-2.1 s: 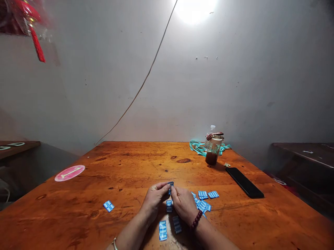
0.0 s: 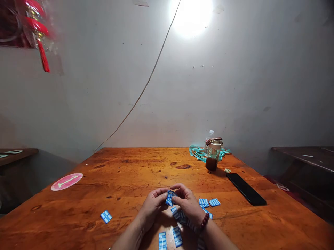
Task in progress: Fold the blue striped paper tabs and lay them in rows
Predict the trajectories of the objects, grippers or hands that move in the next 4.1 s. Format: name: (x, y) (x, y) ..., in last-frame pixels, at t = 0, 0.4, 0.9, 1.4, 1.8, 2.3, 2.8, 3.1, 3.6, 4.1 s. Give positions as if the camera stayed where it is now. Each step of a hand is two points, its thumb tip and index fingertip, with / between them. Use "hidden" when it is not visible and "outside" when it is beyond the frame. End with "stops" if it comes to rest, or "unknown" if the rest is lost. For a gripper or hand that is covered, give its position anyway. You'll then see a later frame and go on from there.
stack of blue striped paper tabs: (170, 198) (169, 198) (171, 198) (171, 197) (162, 189) (165, 191) (169, 194) stops
blue striped paper tab: (162, 241) (162, 241) (162, 241) (162, 241) (162, 241) (165, 225) (172, 199) hidden hidden hidden
left hand: (170, 193)/(172, 192) (171, 193)/(170, 189) (171, 194)/(171, 189) (172, 196)/(173, 197) (163, 187)/(164, 189) (166, 190)/(166, 191) (171, 194)/(170, 195) (172, 195)/(171, 196) (172, 194)/(170, 196) (169, 192)/(169, 193)
right hand: (171, 197)/(171, 190) (172, 197)/(173, 199) (173, 200)/(175, 198) (174, 199)/(176, 198) (170, 224)/(168, 216) (168, 226)/(168, 222) (175, 198)/(174, 199) (178, 193)/(178, 195) (173, 193)/(175, 193) (175, 191)/(175, 196)

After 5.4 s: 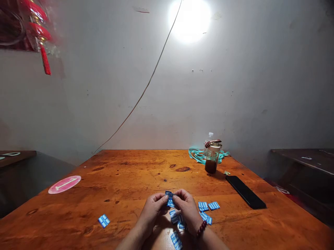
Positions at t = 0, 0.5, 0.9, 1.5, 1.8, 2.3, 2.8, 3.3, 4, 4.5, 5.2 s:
stack of blue striped paper tabs: (170, 199) (170, 200) (169, 200) (169, 203) (170, 198) (170, 200) (170, 201) (169, 201) (171, 200) (161, 190) (171, 198)
left hand: (170, 195)/(171, 201) (170, 195)/(171, 205) (168, 193)/(173, 199) (168, 193)/(172, 200) (170, 196)/(169, 200) (170, 199)/(171, 200) (171, 197)/(169, 200) (167, 193)/(168, 197) (170, 197)/(170, 199) (161, 189)/(161, 190) (169, 195)/(170, 196)
right hand: (172, 195)/(173, 198) (172, 196)/(172, 198) (171, 196)/(173, 198) (172, 200)/(173, 203) (170, 201)/(171, 195) (170, 201)/(169, 193) (171, 198)/(173, 200) (172, 198)/(174, 200) (173, 196)/(173, 199) (171, 208)/(171, 212) (175, 193)/(175, 196)

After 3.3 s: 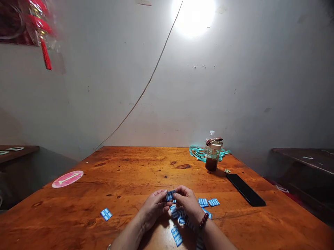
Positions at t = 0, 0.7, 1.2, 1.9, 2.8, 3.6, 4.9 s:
stack of blue striped paper tabs: (170, 197) (172, 196) (162, 186) (171, 194) (173, 198) (175, 196) (175, 196)
pile of blue striped paper tabs: (204, 210) (204, 210) (204, 210) (204, 210) (204, 210) (188, 218) (186, 232)
left hand: (167, 189)/(169, 193) (171, 193)/(170, 195) (161, 185)/(161, 186) (170, 191)/(171, 192) (164, 186)/(164, 184) (177, 221)/(182, 224) (182, 206)/(183, 211)
right hand: (172, 194)/(175, 196) (173, 192)/(173, 195) (172, 203)/(171, 208) (175, 190)/(175, 192) (178, 194)/(175, 191) (194, 218)/(191, 204) (185, 199)/(187, 200)

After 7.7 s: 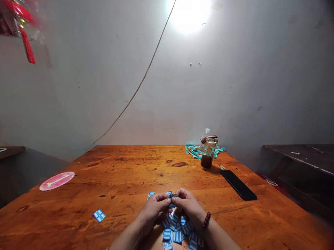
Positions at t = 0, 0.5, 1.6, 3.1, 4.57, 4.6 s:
small stack of blue striped paper tabs: (172, 199) (171, 199) (165, 190) (172, 201) stops
left hand: (173, 199)/(173, 200) (172, 198)/(168, 201) (166, 191)/(166, 191) (174, 200)/(171, 204) (172, 197)/(171, 202) (172, 197)/(171, 202)
right hand: (172, 197)/(177, 199) (173, 197)/(175, 197) (175, 207)/(174, 203) (174, 198)/(174, 199) stops

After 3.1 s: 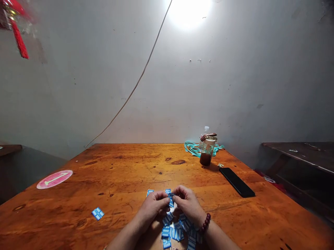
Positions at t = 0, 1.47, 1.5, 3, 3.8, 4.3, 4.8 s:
small stack of blue striped paper tabs: (171, 199) (170, 199) (171, 199) (170, 200) (171, 198) (171, 201) (164, 191)
left hand: (173, 198)/(170, 202) (170, 195)/(170, 200) (170, 195)/(170, 200) (171, 193)/(169, 201) (171, 194)/(172, 204) (172, 198)/(174, 202) (165, 189)/(165, 192)
right hand: (173, 196)/(172, 197) (174, 196)/(174, 195) (174, 196)/(174, 195) (171, 199)/(171, 193) (172, 194)/(174, 192) (173, 197)/(173, 198) (173, 221)/(169, 220)

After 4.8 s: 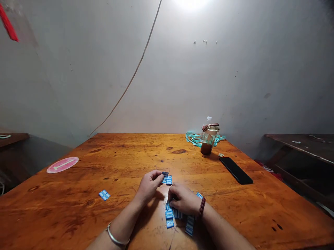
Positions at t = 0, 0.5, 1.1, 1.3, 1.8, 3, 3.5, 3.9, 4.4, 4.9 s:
small stack of blue striped paper tabs: (165, 177) (167, 177) (170, 178) (170, 178) (169, 181) (169, 183) (171, 183) (163, 176) (165, 180) (170, 186)
blue striped paper tab: hidden (167, 210) (167, 210) (167, 210) (167, 210) (167, 210) (167, 210) (167, 210) (169, 192) (171, 189)
left hand: (165, 175)/(166, 178) (167, 175)/(168, 178) (170, 176)/(171, 178) (171, 177)/(172, 178) (170, 178)/(169, 182) (170, 180)/(170, 186) (173, 182)/(173, 184) (164, 175)/(165, 175) (167, 178)/(167, 179) (173, 184)/(171, 186)
right hand: (173, 203)/(169, 201) (169, 178)/(172, 184) (172, 178)/(169, 186) (172, 177)/(169, 187) (170, 178)/(171, 181) (169, 188)/(168, 177) (173, 179)/(175, 183) (170, 203)/(171, 196) (171, 191)/(171, 193) (173, 186)/(174, 189)

